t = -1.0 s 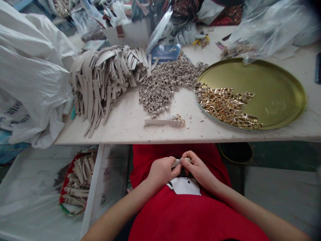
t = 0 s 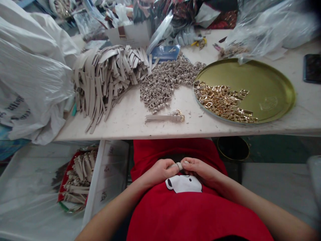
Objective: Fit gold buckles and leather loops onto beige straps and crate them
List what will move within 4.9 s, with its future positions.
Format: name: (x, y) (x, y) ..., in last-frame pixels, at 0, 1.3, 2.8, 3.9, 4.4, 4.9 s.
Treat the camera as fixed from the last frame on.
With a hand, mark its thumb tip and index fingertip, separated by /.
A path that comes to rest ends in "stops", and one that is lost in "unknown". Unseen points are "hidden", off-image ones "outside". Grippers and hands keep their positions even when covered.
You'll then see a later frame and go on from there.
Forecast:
beige strap with gold buckle: (178, 166) (179, 170) (177, 156) (149, 117) hidden hidden
beige strap with gold buckle: (165, 118) (165, 118) (165, 118) (158, 123) hidden hidden
left hand: (178, 168)/(176, 174) (177, 170)/(176, 176) (175, 159)/(173, 163) (141, 127)/(144, 122) unknown
right hand: (181, 164)/(185, 168) (183, 169)/(184, 171) (179, 157)/(180, 160) unknown

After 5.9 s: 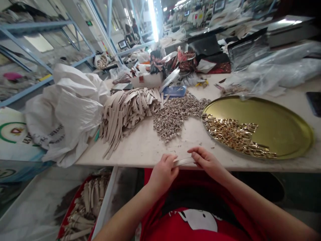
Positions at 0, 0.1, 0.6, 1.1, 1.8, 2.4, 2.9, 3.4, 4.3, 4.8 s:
beige leather strap: (182, 162) (183, 169) (171, 179) (149, 149) (176, 156) (184, 158) (185, 157) (186, 156) (189, 154) (186, 150)
small beige leather loop: hidden hidden (179, 135) (184, 139) (189, 151) (190, 152) (188, 154) (187, 155) (187, 156) (184, 151)
left hand: (177, 168)/(179, 162) (185, 174)/(186, 172) (173, 167)/(173, 158) (143, 153)/(142, 149) (178, 155)/(179, 159) (185, 158)/(184, 163) (185, 158)/(184, 164) (190, 160)/(190, 167) (188, 155)/(188, 156) (188, 150)/(189, 153)
right hand: (191, 154)/(188, 155) (192, 155)/(189, 155) (180, 137)/(179, 136) (185, 139)/(185, 139) (189, 152)/(190, 154) (194, 150)/(191, 148) (192, 150)/(186, 146) (191, 154)/(184, 148) (194, 155)/(188, 155) (212, 129)/(214, 130)

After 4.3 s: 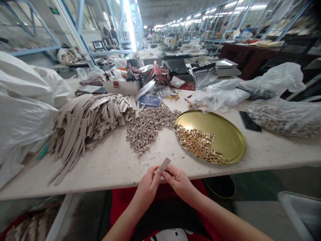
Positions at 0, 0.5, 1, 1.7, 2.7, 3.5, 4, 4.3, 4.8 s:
beige leather strap: (161, 169) (159, 165) (156, 168) (154, 178) (160, 178) (163, 191) (150, 172) (144, 166) (145, 166)
small beige leather loop: (159, 172) (156, 166) (154, 172) (151, 184) (157, 180) hidden hidden hidden hidden
gold buckle: hidden (182, 140) (163, 170) (165, 174) (165, 170) (158, 190) hidden hidden hidden
small beige leather loop: hidden hidden hidden hidden hidden hidden hidden (152, 138) (163, 146)
left hand: (160, 171)/(161, 170) (160, 165)/(161, 168) (163, 172)/(161, 171) (159, 183)/(157, 187) (164, 179)/(163, 185) (161, 195)/(162, 203) (152, 173)/(153, 169) (146, 164)/(148, 167) (147, 166)/(148, 169)
right hand: (165, 171)/(160, 170) (182, 140)/(184, 141) (164, 173)/(162, 174) (167, 168)/(165, 164) (166, 169)/(166, 172) (163, 194)/(167, 197) (155, 154)/(156, 159) (154, 139)/(153, 140) (162, 145)/(161, 143)

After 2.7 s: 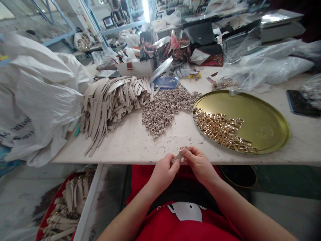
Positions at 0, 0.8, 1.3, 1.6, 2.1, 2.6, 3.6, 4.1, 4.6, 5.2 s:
beige leather strap: (176, 159) (178, 176) (162, 151) (156, 144) (158, 146) (153, 148) (170, 173) (170, 169) (169, 160) (172, 168)
gold buckle: (182, 152) (173, 172) hidden hidden hidden hidden hidden (172, 168) (177, 161) (189, 164)
small beige leather loop: hidden hidden hidden (168, 122) (179, 129) stops
small beige leather loop: hidden hidden hidden hidden hidden (166, 128) (177, 166) (175, 167) (179, 163) (178, 166)
left hand: (180, 160)/(179, 165) (177, 173)/(178, 180) (168, 153)/(169, 150) (161, 145)/(163, 149) (162, 147)/(164, 150) (159, 144)/(161, 150) (175, 169)/(178, 176) (173, 168)/(172, 159) (176, 162)/(172, 163) (181, 171)/(180, 169)
right hand: (182, 151)/(182, 154) (179, 173)/(183, 176) (171, 136)/(172, 142) (169, 123)/(168, 123) (177, 129)/(177, 126) (167, 130)/(166, 131) (176, 166)/(171, 167) (184, 161)/(179, 170) (178, 160)/(180, 165) (181, 164)/(182, 164)

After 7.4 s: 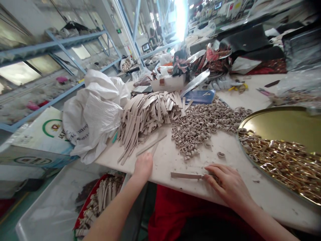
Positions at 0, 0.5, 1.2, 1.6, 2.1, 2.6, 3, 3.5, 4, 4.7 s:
small beige leather loop: (221, 155) (221, 155) (221, 155) (221, 155) (221, 155) (217, 167) (226, 208) (217, 199) hidden hidden
beige leather strap: (156, 145) (157, 150) (196, 223) (181, 171) (196, 211) (196, 200) (218, 218) (220, 202) (214, 183) (223, 189)
gold buckle: hidden hidden hidden hidden hidden hidden hidden hidden (259, 153) (256, 182)
left hand: (149, 157)/(152, 158) (153, 157)/(156, 151) (211, 208)/(215, 202) (178, 165)/(176, 156) (206, 197)/(212, 190) (207, 187)/(211, 191) (222, 222)/(222, 237) (222, 210)/(223, 205) (215, 186)/(216, 196) (235, 197)/(231, 202)
right hand: (207, 176)/(206, 170) (214, 177)/(211, 169) (219, 177)/(214, 174) (201, 201)/(199, 206) (215, 170)/(218, 180) (217, 169)/(214, 166) (231, 221)/(227, 207) (232, 210)/(227, 201) (259, 153)/(269, 155) (260, 180)/(254, 174)

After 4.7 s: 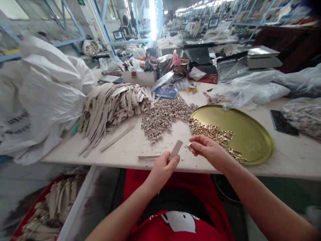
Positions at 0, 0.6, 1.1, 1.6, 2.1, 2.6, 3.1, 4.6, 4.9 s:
beige leather strap: (173, 155) (172, 172) (170, 168) (168, 165) (170, 167) (173, 168) (174, 181) (160, 151) (165, 160)
gold buckle: (190, 146) (181, 171) (177, 173) (175, 167) (176, 162) (171, 168) (170, 181) hidden hidden
small beige leather loop: hidden hidden hidden hidden hidden hidden hidden (170, 148) (172, 158)
left hand: (178, 157)/(177, 163) (176, 174)/(175, 176) unknown
right hand: (191, 143)/(191, 142) (177, 176)/(176, 171) (179, 178)/(178, 170) (177, 167)/(177, 163) (177, 160)/(173, 160) (175, 167)/(174, 171) (176, 181)/(177, 186) (170, 150)/(169, 149) (172, 161)/(169, 154)

